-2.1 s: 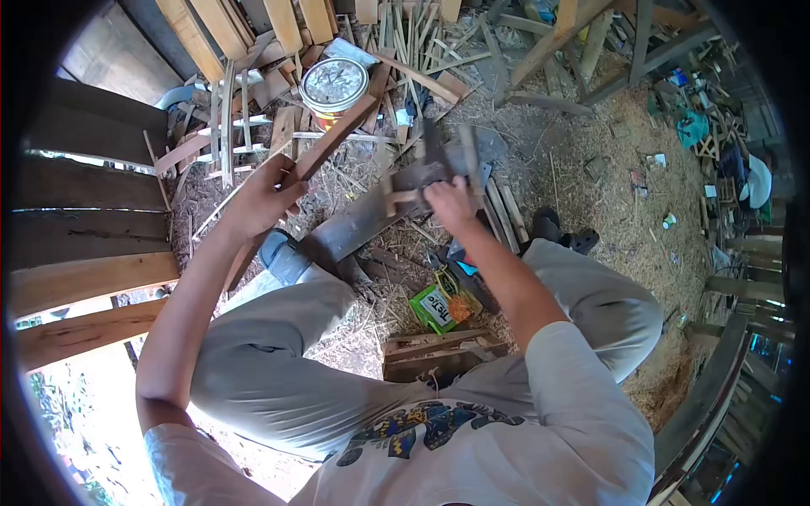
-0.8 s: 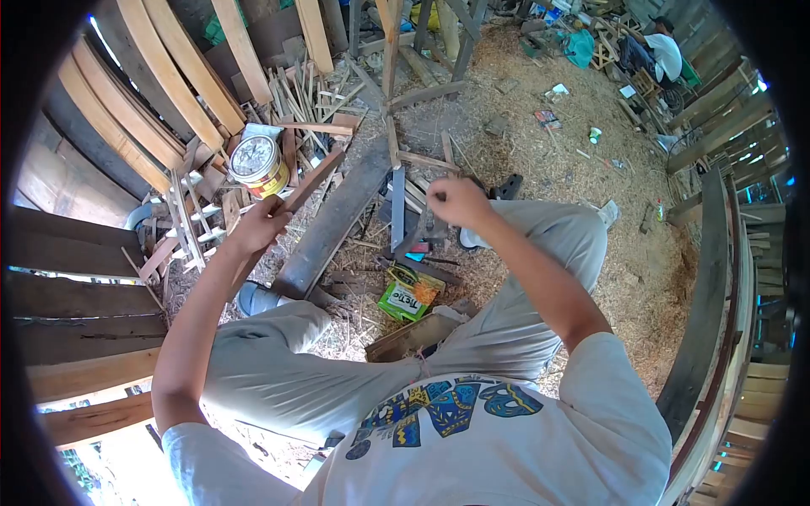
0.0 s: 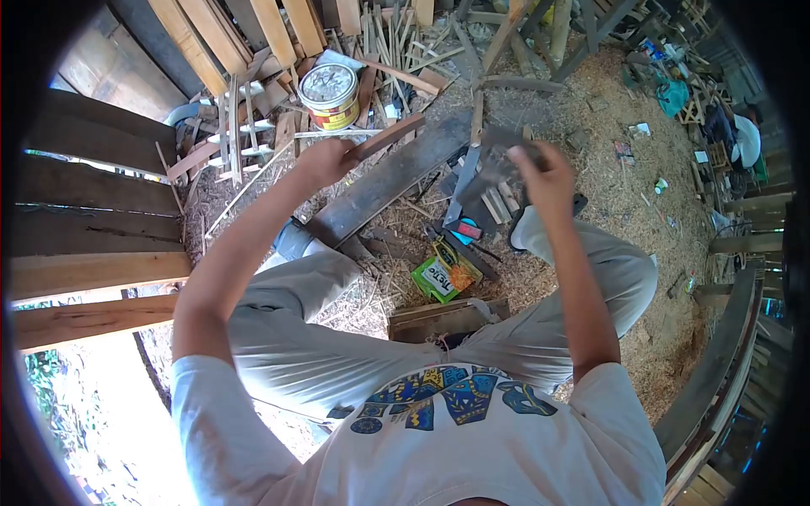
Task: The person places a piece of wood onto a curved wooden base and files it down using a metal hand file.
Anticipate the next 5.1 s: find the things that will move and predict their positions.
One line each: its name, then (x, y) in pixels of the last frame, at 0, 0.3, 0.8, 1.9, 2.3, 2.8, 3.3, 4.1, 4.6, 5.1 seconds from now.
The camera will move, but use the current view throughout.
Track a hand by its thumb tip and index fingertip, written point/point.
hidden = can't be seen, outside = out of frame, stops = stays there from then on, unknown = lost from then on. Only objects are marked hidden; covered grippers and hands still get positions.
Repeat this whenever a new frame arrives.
reddish-brown wood strip: (348, 157) (371, 171) (366, 190) (380, 170) (382, 170) (382, 178) (387, 183) (388, 174) stops
small hand saw with dark handle: (496, 164) (503, 126) (430, 154) (402, 155) (405, 159) (413, 145) (412, 164) stops
left hand: (354, 165)/(349, 157) (381, 174)/(380, 165) (383, 185)/(380, 173) (376, 150)/(367, 149) (375, 153)/(365, 150) (383, 160)/(375, 157) (385, 170)/(369, 163) (380, 148)/(370, 148) (381, 148)/(378, 154) (381, 145)/(379, 155)
right hand: (513, 151)/(518, 150) (560, 150)/(559, 145) (470, 159)/(464, 156) (419, 171)/(420, 183) (422, 181)/(421, 187) (429, 169)/(428, 177) (433, 186)/(432, 195) stops

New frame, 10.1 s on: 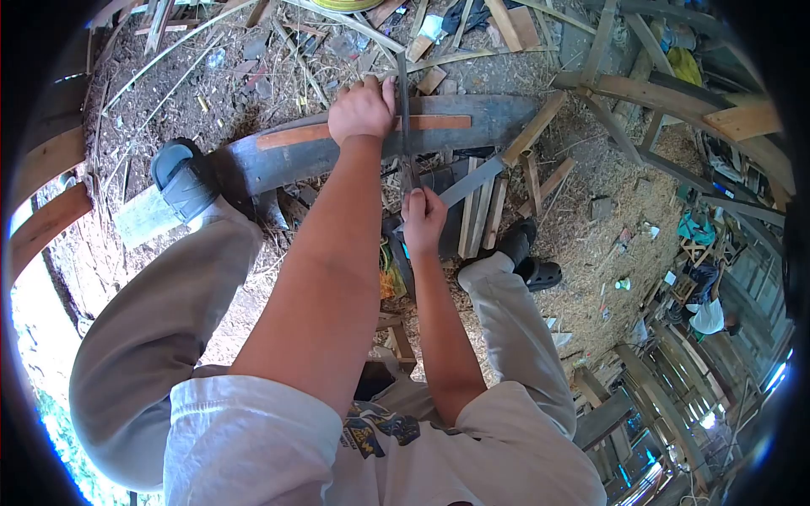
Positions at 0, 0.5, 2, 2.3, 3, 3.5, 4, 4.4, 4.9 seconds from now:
small hand saw with dark handle: (406, 134) (405, 150) (404, 140) (403, 156) (404, 155) (404, 153) (405, 122) (405, 124) (405, 151)
right hand: (414, 190)/(408, 205) (410, 206)/(405, 220) (405, 196)/(402, 210) (405, 211)/(401, 220) (405, 211)/(402, 224) (407, 207)/(403, 223) (409, 183)/(404, 194) (409, 178)/(405, 192) (410, 200)/(406, 210)

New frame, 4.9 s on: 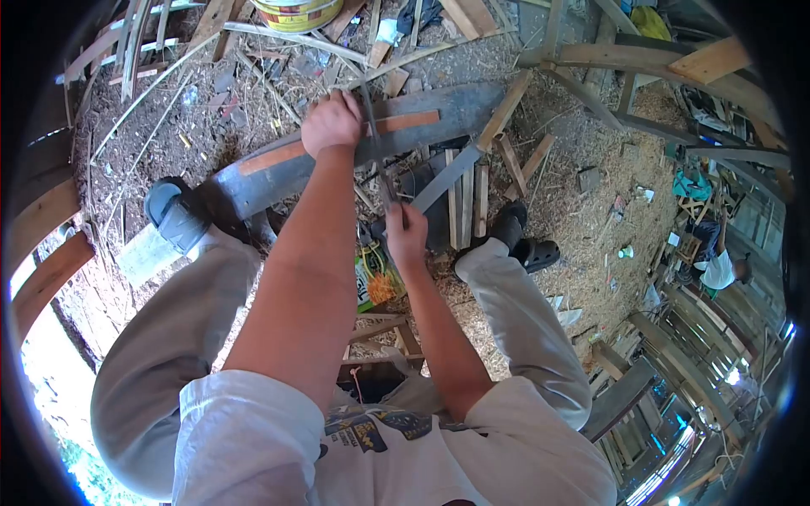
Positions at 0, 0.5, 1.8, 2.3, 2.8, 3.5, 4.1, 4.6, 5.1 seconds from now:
small hand saw with dark handle: (378, 154) (380, 159) (375, 136) (382, 166) (380, 154) (382, 167) (376, 144) (381, 166) (374, 121)
right hand: (391, 200)/(389, 211) (396, 207)/(395, 224) (391, 192)/(389, 206) (397, 215)/(394, 232) (394, 203)/(389, 217) (397, 215)/(394, 233) (391, 194)/(391, 207) (393, 211)/(392, 225) (391, 174)/(390, 190)

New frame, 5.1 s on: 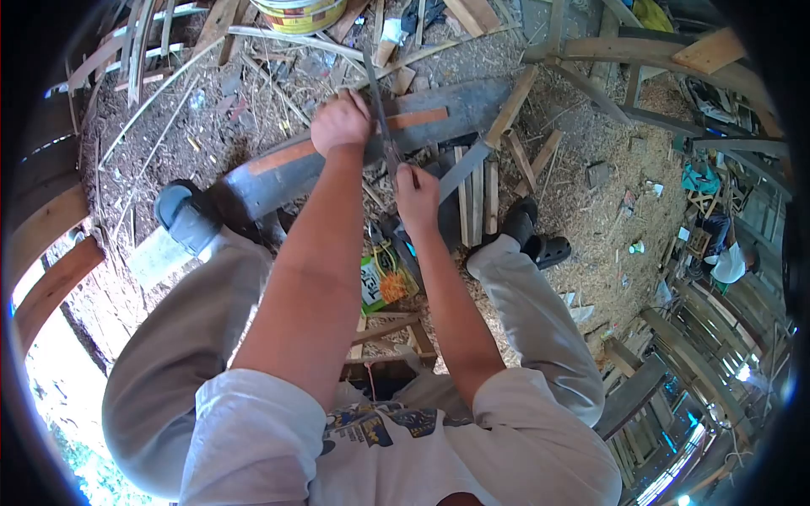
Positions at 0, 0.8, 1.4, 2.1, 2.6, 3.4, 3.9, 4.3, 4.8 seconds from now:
small hand saw with dark handle: (382, 120) (379, 105) (388, 152) (391, 163) (386, 137) (392, 123) (394, 143) (389, 143) (384, 142)
right hand: (400, 172)/(400, 188) (399, 157)/(398, 178) (404, 202)/(401, 219) (405, 205)/(404, 221) (405, 185)/(401, 207) (412, 174)/(408, 194) (415, 192)/(413, 211) (409, 190)/(406, 209) (401, 192)/(400, 209)

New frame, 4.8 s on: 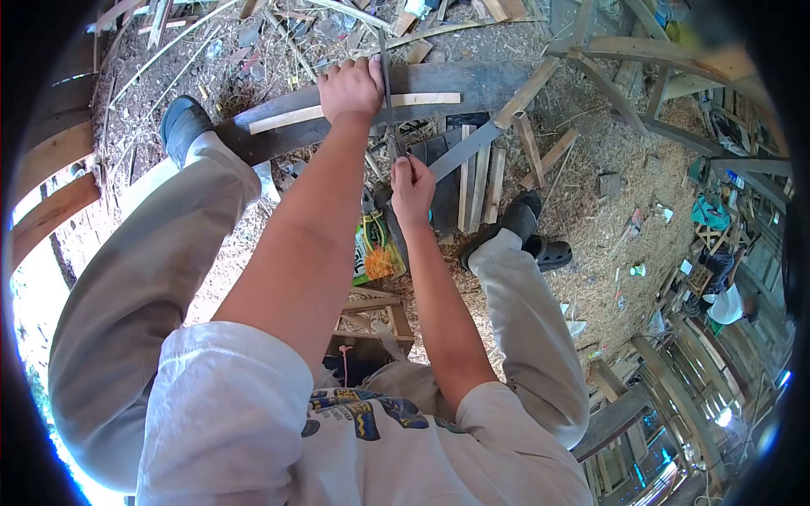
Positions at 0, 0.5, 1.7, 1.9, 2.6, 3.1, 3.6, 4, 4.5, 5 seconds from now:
small hand saw with dark handle: (389, 105) (391, 105) (392, 111) (392, 115) (393, 114) (392, 113) (392, 109) (392, 103) (393, 114) (392, 122)
right hand: (399, 158)/(396, 177) (402, 156)/(399, 177) (402, 165)/(399, 184) (402, 169)/(398, 188) (402, 167)/(398, 186) (403, 168)/(398, 187) (401, 167)/(396, 185) (398, 156)/(397, 176) (401, 169)/(397, 188) (400, 176)/(396, 194)

